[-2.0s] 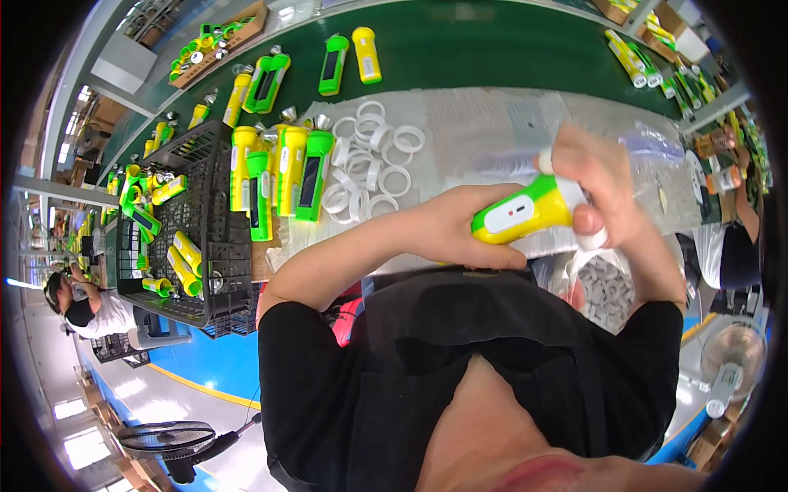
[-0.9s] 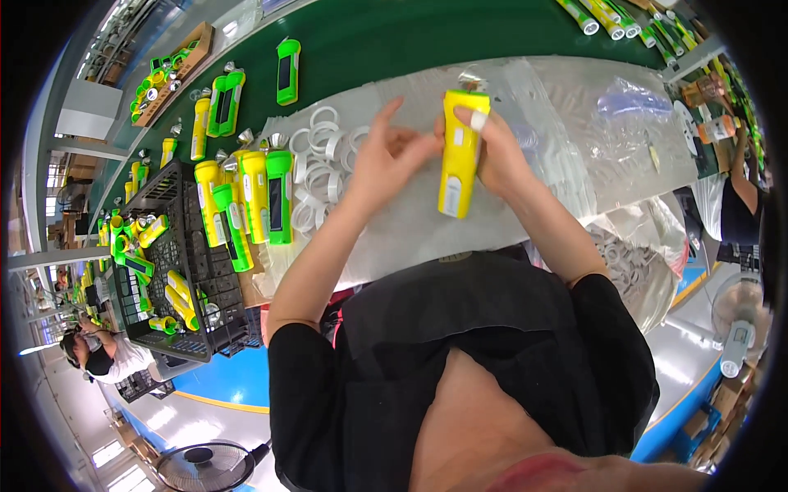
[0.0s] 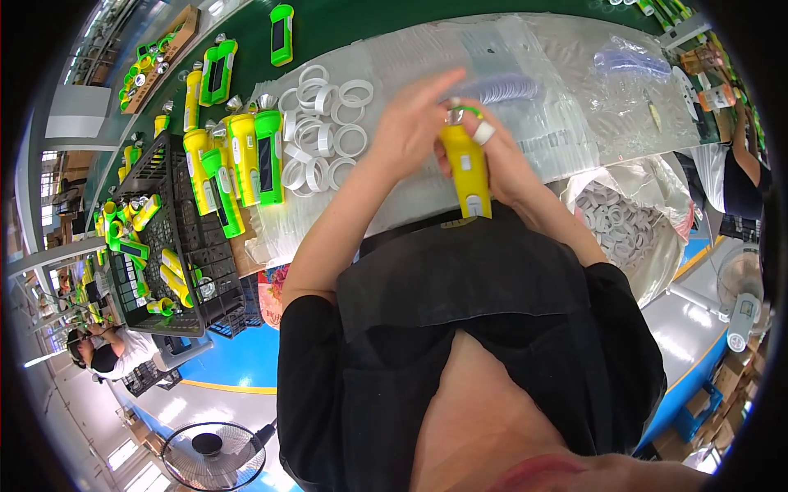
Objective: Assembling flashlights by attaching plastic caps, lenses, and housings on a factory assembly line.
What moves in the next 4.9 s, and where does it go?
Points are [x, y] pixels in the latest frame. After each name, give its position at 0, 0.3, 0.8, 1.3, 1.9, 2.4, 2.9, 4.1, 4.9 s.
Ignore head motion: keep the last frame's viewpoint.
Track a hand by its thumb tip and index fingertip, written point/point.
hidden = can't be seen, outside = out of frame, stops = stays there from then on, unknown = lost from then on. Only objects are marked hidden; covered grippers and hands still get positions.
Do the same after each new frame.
yellow and green flashlight: [467, 164] [501, 161] [458, 163] [431, 157] [429, 152] [418, 130] [412, 120] [435, 128] [441, 129]
white plastic ring cap: hidden hidden hidden hidden hidden hidden [343, 85] [438, 89] [455, 78]
clear plastic lens: hidden hidden [442, 122] [412, 122] [413, 121] [413, 107] [405, 97] [440, 85] [455, 75]
left hand: [467, 130]/[459, 83] [452, 111]/[440, 79] [431, 133]/[443, 106] [398, 126]/[418, 95] [398, 127]/[414, 89] [369, 103]/[366, 65] [358, 104]/[334, 91] [459, 122]/[429, 84] [466, 107]/[445, 73]
right hand: [465, 111]/[442, 107] [509, 107]/[481, 103] [440, 128]/[421, 125] [413, 126]/[392, 108] [409, 125]/[387, 102] [413, 118]/[389, 96] [396, 110]/[384, 84] [469, 103]/[439, 73] [451, 93]/[463, 60]

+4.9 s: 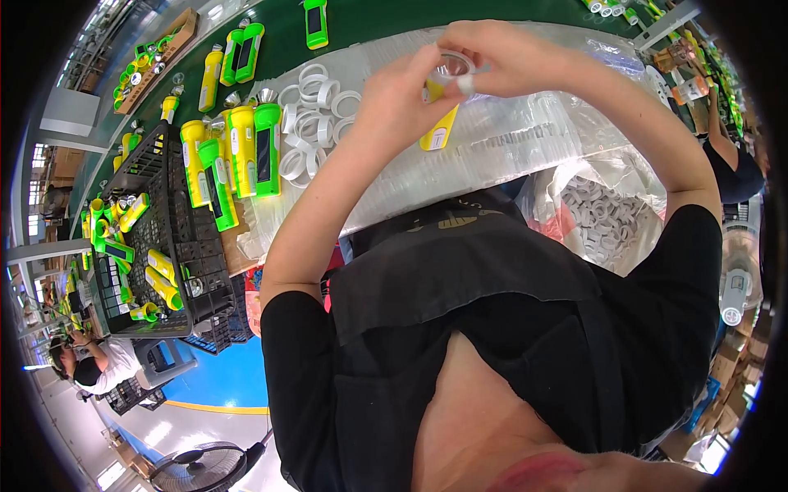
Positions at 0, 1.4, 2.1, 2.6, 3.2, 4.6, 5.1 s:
yellow and green flashlight: [440, 113] [441, 112] [422, 11] outside hidden hidden hidden
green and yellow solar flashlight: [315, 22] [315, 22] [315, 22] [371, 3] [431, 141] [446, 145] [415, 92]
white plastic ring cap: [452, 69] [453, 66] outside outside hidden hidden hidden
clear plastic lens: hidden hidden hidden hidden hidden [427, 122] [414, 74]
left hand: [462, 95]/[443, 63] [457, 97]/[441, 66] [415, 33]/[394, 5] [380, 24]/outside [397, 66]/[420, 69] [415, 128]/[430, 103] [380, 89]/[376, 63]
right hand: [449, 82]/[458, 54] [439, 78]/[464, 51] outside outside [423, 137]/[398, 124] [423, 126]/[405, 120] [407, 85]/[393, 67]

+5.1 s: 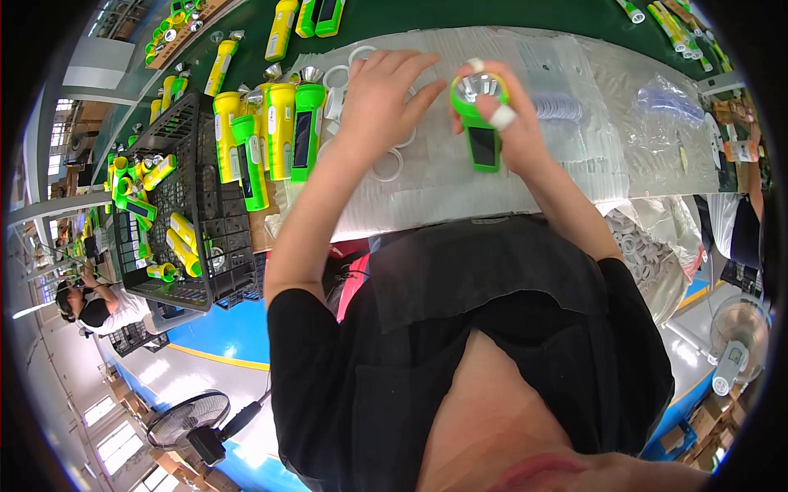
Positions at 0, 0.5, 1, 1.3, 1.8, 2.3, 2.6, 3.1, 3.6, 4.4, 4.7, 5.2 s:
green and yellow solar flashlight: [481, 124] [470, 118] [466, 119] [482, 126] [489, 132] [490, 130] [507, 139] [466, 13] outside [497, 46] [545, 137] [598, 210]
white plastic ring cap: hidden [399, 55] [451, 77] [479, 83] [502, 88] [503, 78] [551, 100] outside outside [470, 22] [523, 106] [594, 176]
clear plastic lens: [478, 87] [466, 84] [475, 83] [481, 81] [502, 84] [534, 91] [556, 97] outside outside [468, 17] [521, 100] [594, 173]
left hand: [437, 92]/[436, 62] [407, 74]/[396, 57] [457, 113]/[454, 81] [484, 128]/[482, 88] [511, 124]/[498, 90] [509, 116]/[500, 84] [509, 179]/[503, 64] [478, 46]/[459, 11] [402, 4]/outside [502, 68]/[480, 25] [538, 154]/[534, 108] [503, 179]/[505, 155]
right hand: [468, 99]/[455, 74] [459, 91]/[447, 66] [463, 86]/[451, 51] [491, 99]/[490, 58] [508, 108]/[517, 74] [503, 86]/[513, 59] [544, 131]/[541, 80] outside outside [485, 93]/[512, 25] [532, 164]/[556, 127] [586, 227]/[607, 217]

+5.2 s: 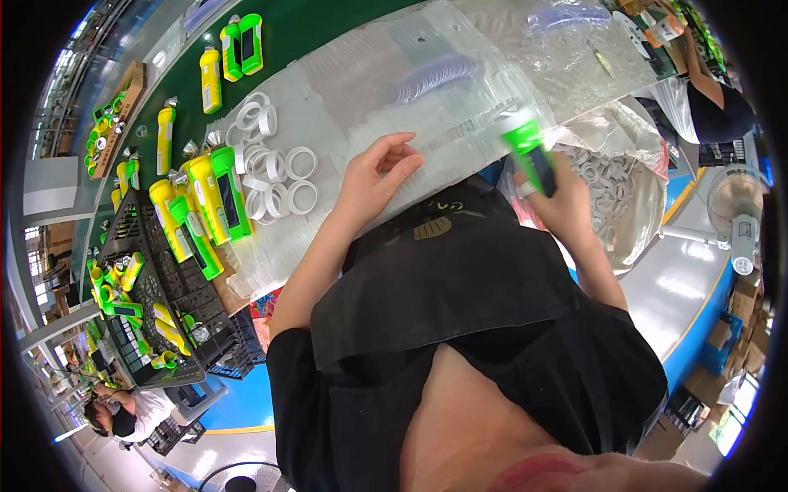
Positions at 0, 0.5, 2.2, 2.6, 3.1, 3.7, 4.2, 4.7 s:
green and yellow solar flashlight: [529, 150] [475, 166] outside hidden hidden hidden hidden hidden
green and yellow solar flashlight: [251, 44] [251, 44] [373, 97] [395, 174] [418, 175] [448, 153] [428, 172] [412, 177]
white plastic ring cap: [513, 119] [457, 144] outside hidden hidden hidden hidden hidden
clear plastic lens: [512, 116] [455, 140] outside hidden hidden hidden hidden hidden
left hand: [419, 162]/[415, 137] [461, 176]/[447, 98] [336, 85]/[302, 59] [323, 87]/[343, 75] [401, 130]/[403, 102] [398, 106]/[381, 75] [372, 148]/[383, 113] [350, 153]/[360, 118]
right hand: [527, 173]/[546, 154] [464, 191]/[483, 152] [355, 44]/[341, 46] [351, 149]/[338, 143] [381, 124]/[363, 122] [430, 100]/[408, 98] [380, 139]/[369, 133] [352, 154]/[342, 146]

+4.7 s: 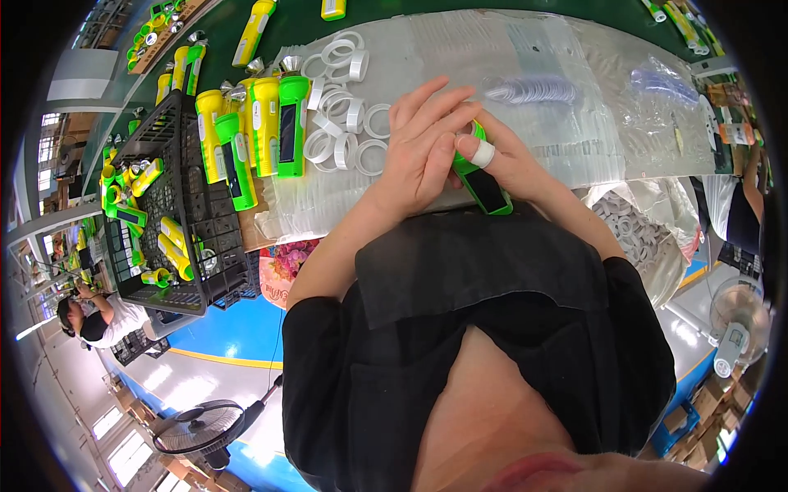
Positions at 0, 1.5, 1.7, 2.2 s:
green and yellow solar flashlight: [481, 175] [472, 105] [478, 107] [481, 107]
white plastic ring cap: hidden [479, 64] [488, 69] [496, 70]
clear plastic lens: hidden [479, 63] [489, 64] [496, 66]
left hand: [453, 136]/[472, 105] [478, 111]/[475, 62] [499, 104]/[482, 65] [505, 104]/[491, 69]
right hand: [456, 138]/[441, 124] [492, 73]/[485, 24] [512, 86]/[497, 57] [516, 92]/[505, 55]

